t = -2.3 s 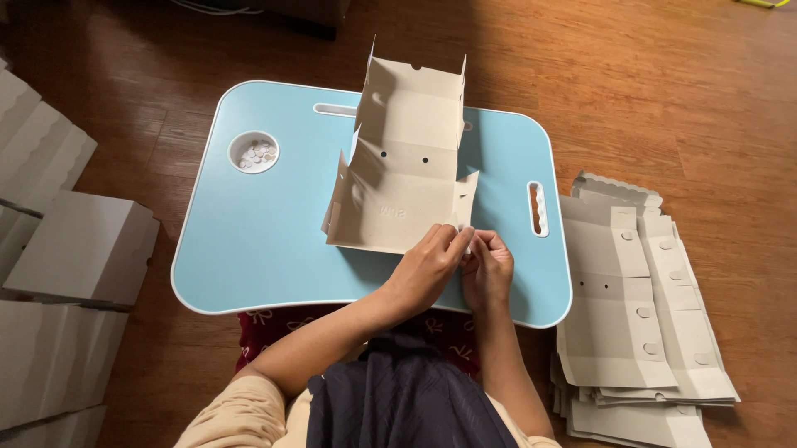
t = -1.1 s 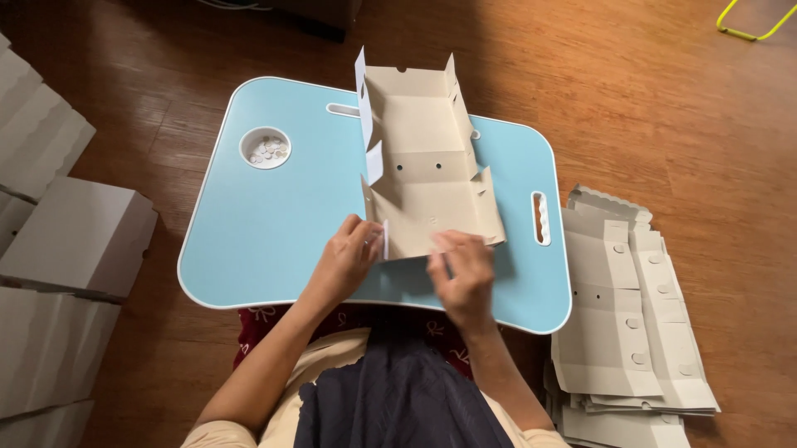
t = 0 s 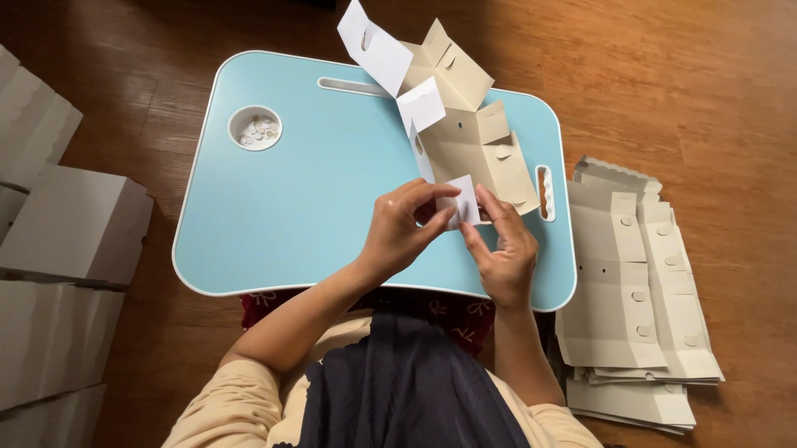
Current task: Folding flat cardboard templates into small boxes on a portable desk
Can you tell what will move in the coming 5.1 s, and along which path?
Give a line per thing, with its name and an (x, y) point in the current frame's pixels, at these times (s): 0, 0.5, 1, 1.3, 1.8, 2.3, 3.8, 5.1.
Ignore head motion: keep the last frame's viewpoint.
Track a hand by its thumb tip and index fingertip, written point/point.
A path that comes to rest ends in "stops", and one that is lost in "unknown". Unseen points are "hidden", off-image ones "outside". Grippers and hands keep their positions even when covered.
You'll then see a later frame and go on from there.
white cardboard box with hinged lid: (451, 131) (451, 131) (448, 131) (451, 130) (450, 133) (426, 153) (421, 131) (420, 132)
left hand: (451, 210)/(454, 193) (447, 208)/(452, 189) (441, 210)/(448, 191) (439, 208)/(448, 190) (425, 197)/(426, 166) (369, 194)/(374, 187) (462, 164)/(469, 157) (470, 165)/(469, 168)
right hand: (460, 223)/(479, 189) (454, 221)/(467, 191) (450, 223)/(465, 185) (458, 214)/(462, 181) (443, 215)/(433, 185) (444, 214)/(440, 192) (483, 165)/(490, 151) (485, 152)/(486, 155)

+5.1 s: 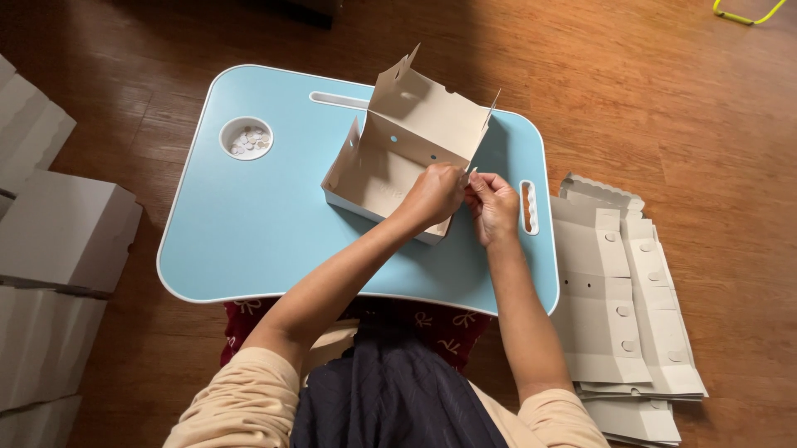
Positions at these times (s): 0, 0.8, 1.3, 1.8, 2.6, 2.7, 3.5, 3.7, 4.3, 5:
white cardboard box with hinged lid: (408, 152) (413, 163) (415, 166) (418, 166) (425, 168) (426, 168) (433, 172) (432, 172) (427, 173) (425, 171)
left hand: (458, 184)/(457, 187) (359, 159)/(349, 130) (349, 177)/(348, 142) (351, 178)/(351, 157) (366, 174)/(371, 165) (369, 174)/(375, 163) (378, 180)/(382, 168) (379, 179)/(382, 168) (382, 174)/(370, 176) (373, 169)/(368, 162)
right hand: (473, 173)/(473, 175) (469, 178)/(474, 171) (372, 141)/(373, 125) (358, 143)/(370, 143) (386, 179)/(379, 148) (390, 185)/(382, 147) (394, 189)/(386, 150) (395, 188)/(385, 154) (386, 186)/(372, 159) (393, 186)/(391, 150)

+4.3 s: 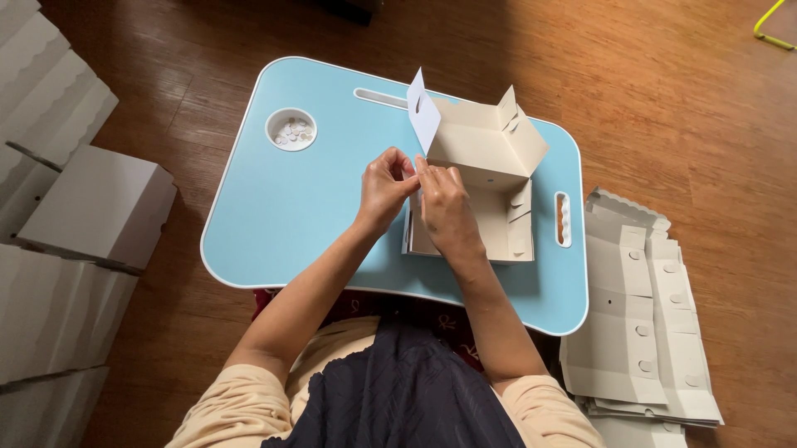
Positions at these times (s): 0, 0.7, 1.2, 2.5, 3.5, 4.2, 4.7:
white cardboard box with hinged lid: (473, 177) (474, 175) (473, 177) (465, 151) (467, 159) (413, 162) (421, 165)
left hand: (423, 174)/(412, 175) (415, 169)/(411, 161) (418, 171)/(417, 164) (393, 172)/(393, 117) (428, 162)/(442, 134) (513, 149)/(515, 152) (491, 172)/(500, 176)
right hand: (427, 186)/(417, 158) (435, 187)/(438, 151) (423, 193)/(423, 155) (499, 168)/(519, 144) (546, 166)/(543, 156) (501, 172)/(499, 163) (509, 180)/(510, 173)

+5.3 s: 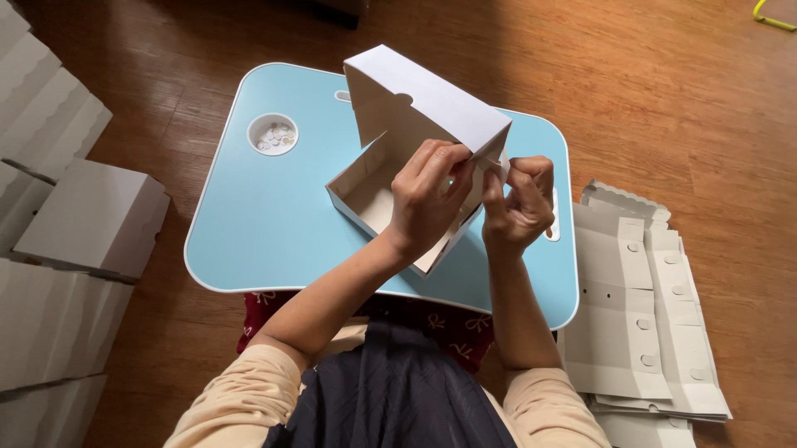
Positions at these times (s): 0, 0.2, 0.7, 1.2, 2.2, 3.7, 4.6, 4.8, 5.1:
white cardboard box with hinged lid: (411, 156) (413, 156) (409, 154) (406, 154) (390, 158) (387, 151) (438, 169) (447, 169) (443, 177)
left hand: (468, 155)/(473, 157) (471, 156)/(475, 159) (468, 156)/(474, 157) (471, 156)/(475, 155) (459, 155)/(463, 166) (458, 163)/(470, 159) (378, 150)/(337, 97) (359, 159)/(324, 97) (374, 154)/(369, 123)
right hand: (491, 169)/(489, 176) (488, 166)/(489, 179) (489, 164)/(487, 171) (488, 164)/(484, 161) (478, 158)/(475, 153) (468, 164)/(467, 163) (524, 148)/(525, 149) (531, 149)/(534, 151) (529, 167)/(551, 166)

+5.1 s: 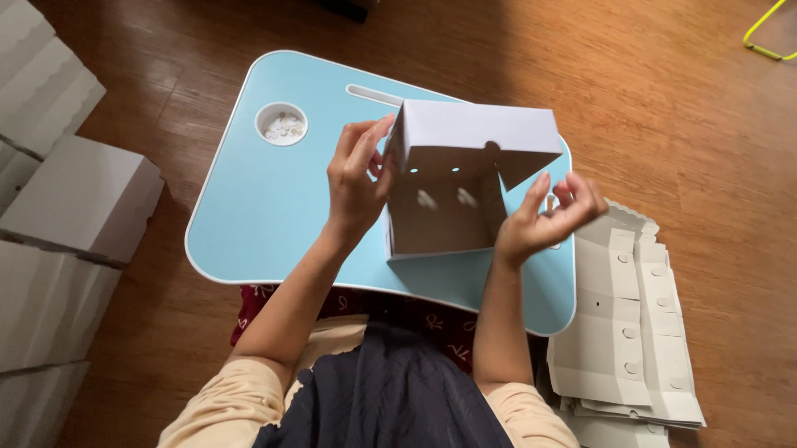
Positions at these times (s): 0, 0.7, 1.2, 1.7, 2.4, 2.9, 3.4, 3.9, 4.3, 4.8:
white cardboard box with hinged lid: (458, 177) (487, 178) (495, 177) (497, 178) (496, 185) (487, 185) (466, 148) (447, 135) (448, 128) (446, 140)
left hand: (389, 148)/(389, 116) (428, 170)/(427, 173) (436, 172)/(437, 174) (441, 173)/(443, 175) (435, 179)/(442, 179) (432, 177)/(412, 114) (407, 117)/(412, 101) (377, 99)/(380, 117) (373, 113)/(377, 119) (385, 109)/(384, 112)
right hand: (544, 173)/(566, 174) (448, 174)/(451, 171) (459, 174)/(456, 174) (460, 179)/(458, 176) (453, 184)/(456, 177) (534, 203)/(543, 187) (507, 160)/(506, 158) (515, 123)/(502, 136) (518, 148)/(511, 133) (509, 157)/(516, 124)

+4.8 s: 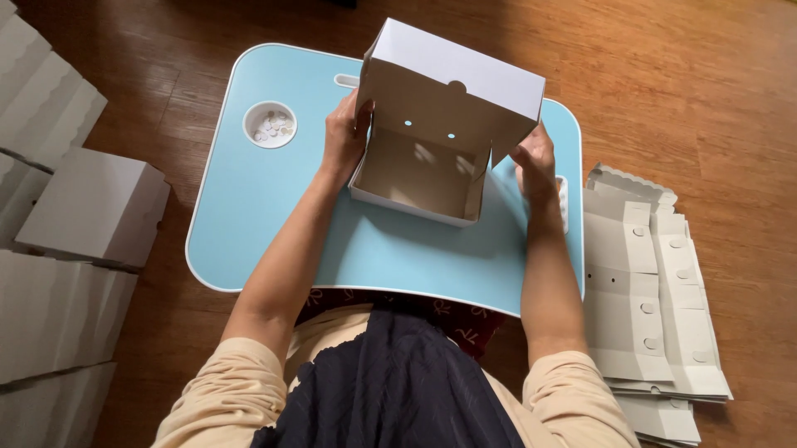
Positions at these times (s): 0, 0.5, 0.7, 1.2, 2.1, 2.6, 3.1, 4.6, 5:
white cardboard box with hinged lid: (436, 127) (443, 131) (446, 145) (442, 191) (436, 177) (428, 210) (434, 211) (427, 217) (421, 212)
left hand: (371, 100)/(371, 104) (373, 104)/(380, 92) (356, 133)/(377, 95) (359, 184)/(364, 139) (369, 156)/(368, 107) (348, 188)/(371, 170) (354, 185)/(372, 157) (322, 192)/(358, 158) (395, 246)/(387, 192)
right hand: (503, 139)/(508, 104) (481, 154)/(503, 115) (502, 164)/(510, 139) (497, 192)/(498, 175) (501, 182)/(507, 183) (486, 217)/(494, 192) (501, 198)/(499, 186) (519, 226)/(515, 183) (479, 253)/(476, 224)

